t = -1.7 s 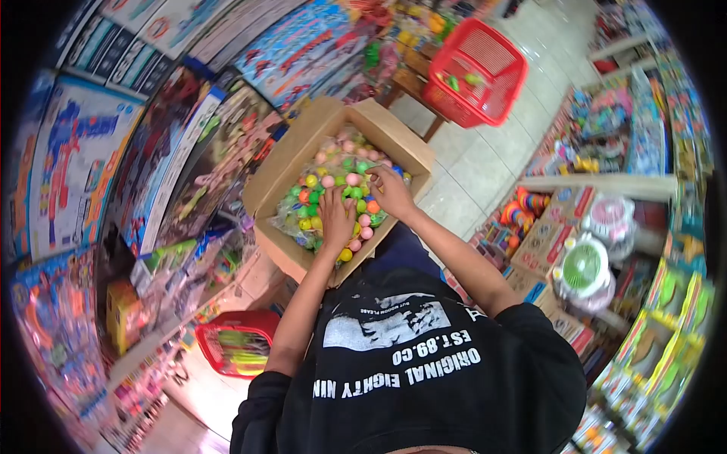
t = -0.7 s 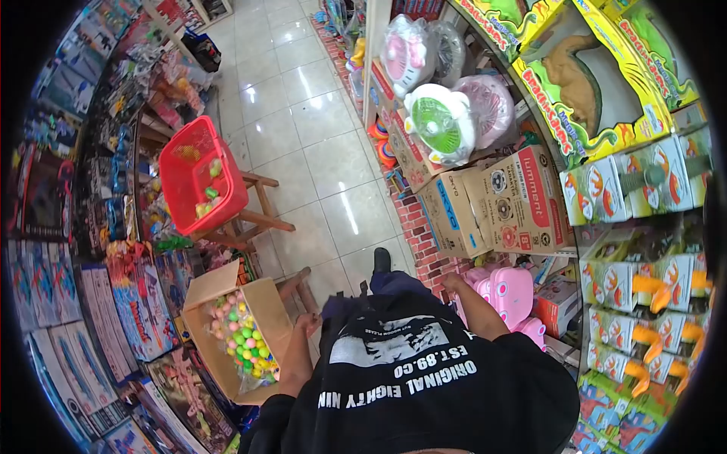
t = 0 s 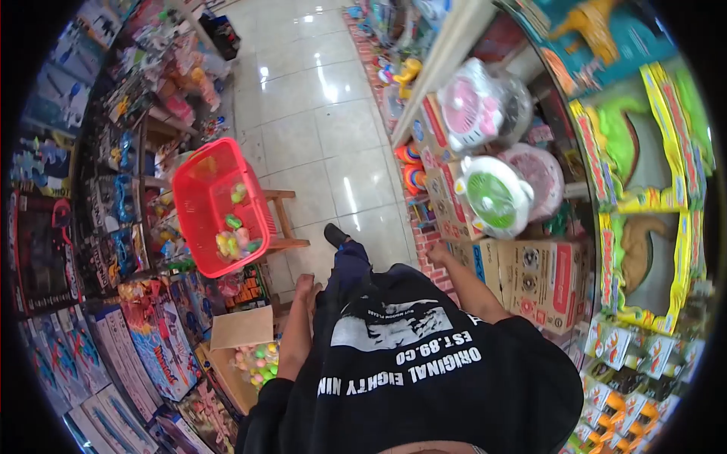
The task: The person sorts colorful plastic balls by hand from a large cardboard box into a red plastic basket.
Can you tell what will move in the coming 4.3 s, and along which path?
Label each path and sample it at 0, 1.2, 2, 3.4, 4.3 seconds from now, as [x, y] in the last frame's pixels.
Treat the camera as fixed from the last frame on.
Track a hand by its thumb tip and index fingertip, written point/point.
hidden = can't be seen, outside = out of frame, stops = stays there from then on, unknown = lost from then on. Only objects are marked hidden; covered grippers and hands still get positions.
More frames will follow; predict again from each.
bagged lime-green ball toy: hidden [207, 240] [227, 246] [230, 275] [363, 370]
bagged bright green ball toy: [233, 221] [233, 221] [226, 226] [206, 240] [289, 355]
left hand: [313, 273]/[317, 278] [211, 234]/[208, 236] [222, 243]/[226, 248] [223, 263]/[226, 270] [357, 368]/[355, 374]
right hand: [426, 255]/[429, 256] [227, 198]/[221, 193] [222, 223]/[218, 226] [209, 250]/[211, 251] [300, 363]/[295, 362]

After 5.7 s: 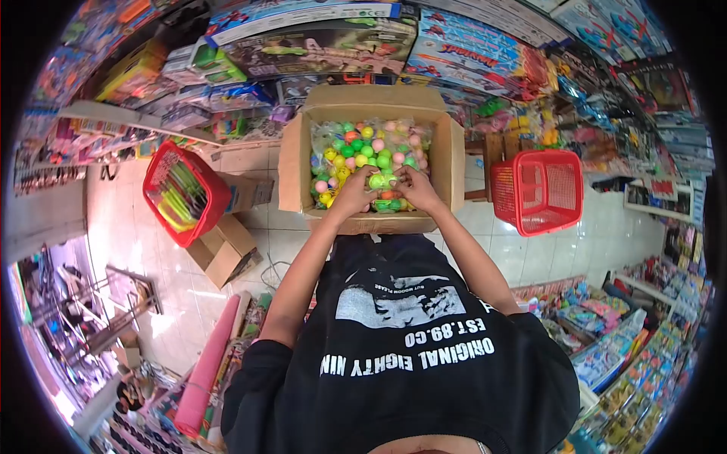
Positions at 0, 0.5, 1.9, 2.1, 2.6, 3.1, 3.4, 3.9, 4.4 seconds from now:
bagged lime-green ball toy: [378, 182] [392, 191] hidden hidden hidden hidden hidden hidden hidden
bagged yellow ball toy: hidden hidden [505, 176] [505, 176] [505, 176] [508, 179] [529, 185] [525, 205] [513, 225]
left hand: [378, 193]/[378, 175] [383, 197]/[388, 183] [466, 221]/[460, 223] [482, 194]/[478, 193] [541, 177]/[535, 173] [515, 176]/[513, 172] [536, 183]/[528, 177] [530, 205]/[524, 196] [516, 225]/[510, 216]
right hand: [391, 185]/[396, 177] [402, 197]/[407, 186] [487, 297]/[484, 298] [535, 264]/[533, 263] [547, 189]/[546, 186] [515, 190]/[509, 183] [535, 195]/[529, 187] [512, 188]/[513, 175] [520, 183]/[520, 175]

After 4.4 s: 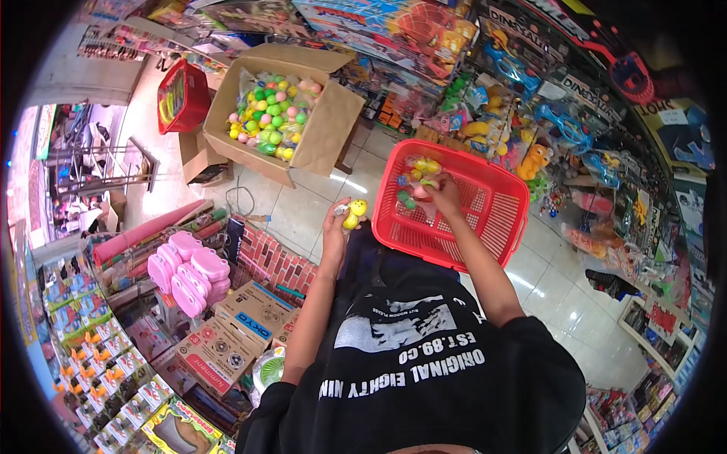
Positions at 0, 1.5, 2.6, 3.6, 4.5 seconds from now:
bagged yellow ball toy: [354, 213] [224, 161] [292, 150] hidden hidden
bagged pink ball toy: [424, 192] [277, 142] [301, 141] hidden hidden
left hand: [346, 210]/[351, 199] [215, 160]/[222, 153] [279, 150]/[289, 147] [297, 187]/[290, 187] [411, 189]/[416, 182]
right hand: [425, 186]/[433, 179] [282, 145]/[282, 132] [292, 152]/[298, 147] [328, 317]/[328, 320] [459, 265]/[461, 260]

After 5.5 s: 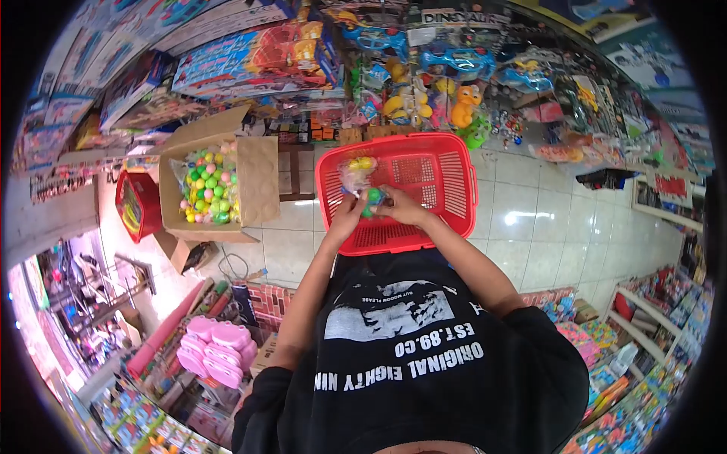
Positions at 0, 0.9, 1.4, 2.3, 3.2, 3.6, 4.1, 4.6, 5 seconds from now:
bagged teal-green ball toy: [371, 201] [308, 235] [251, 240] [192, 229] [221, 202] stops
bagged yellow ball toy: [361, 166] [357, 176] [289, 203] [222, 194] hidden hidden hidden hidden hidden
bagged yellow and blue ball toy: hidden hidden hidden hidden hidden [326, 189] [356, 180] [357, 189] [349, 196]
bagged pale pink ball toy: [353, 182] [353, 182] [353, 182] [353, 182] [353, 182] [353, 182] [357, 165] [376, 186] [372, 183]
left hand: [360, 193]/[363, 198] [300, 239]/[314, 234] [257, 242]/[258, 239] [187, 235]/[187, 229] [215, 218]/[210, 204] [281, 205]/[277, 193] [359, 195]/[352, 181] [367, 199]/[357, 184] [351, 208]/[343, 194]
right hand: [376, 209]/[373, 192] [360, 190]/[356, 173] [283, 216]/[286, 199] [222, 200]/[223, 183] [220, 216]/[217, 205] [335, 201]/[331, 193] [372, 181]/[367, 161] [379, 196]/[382, 180] [377, 192]/[376, 181]

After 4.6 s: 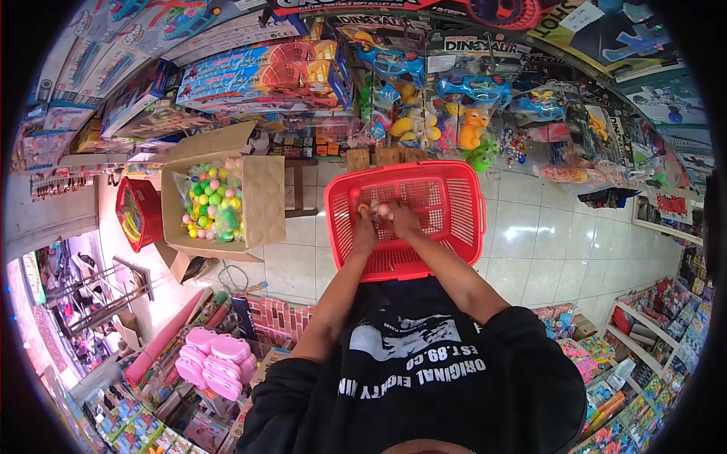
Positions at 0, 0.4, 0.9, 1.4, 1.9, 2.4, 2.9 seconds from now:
bagged yellow and blue ball toy: [363, 211] [357, 222] [229, 264] [198, 263] [186, 238] [216, 210] [213, 216]
bagged pale pink ball toy: [383, 210] [381, 209] [251, 253] [207, 228] [208, 221] [214, 216] [214, 216]
left hand: [374, 222]/[364, 207] [359, 236]/[352, 221] [221, 279]/[222, 273] [188, 278]/[184, 267] [173, 251]/[168, 240] [197, 222]/[197, 208] [170, 221]/[174, 218]
right hand: [387, 220]/[390, 204] [386, 218]/[384, 207] [252, 260]/[252, 246] [205, 236]/[208, 222] [205, 226]/[202, 219] [227, 216]/[228, 211] [278, 242]/[288, 238]

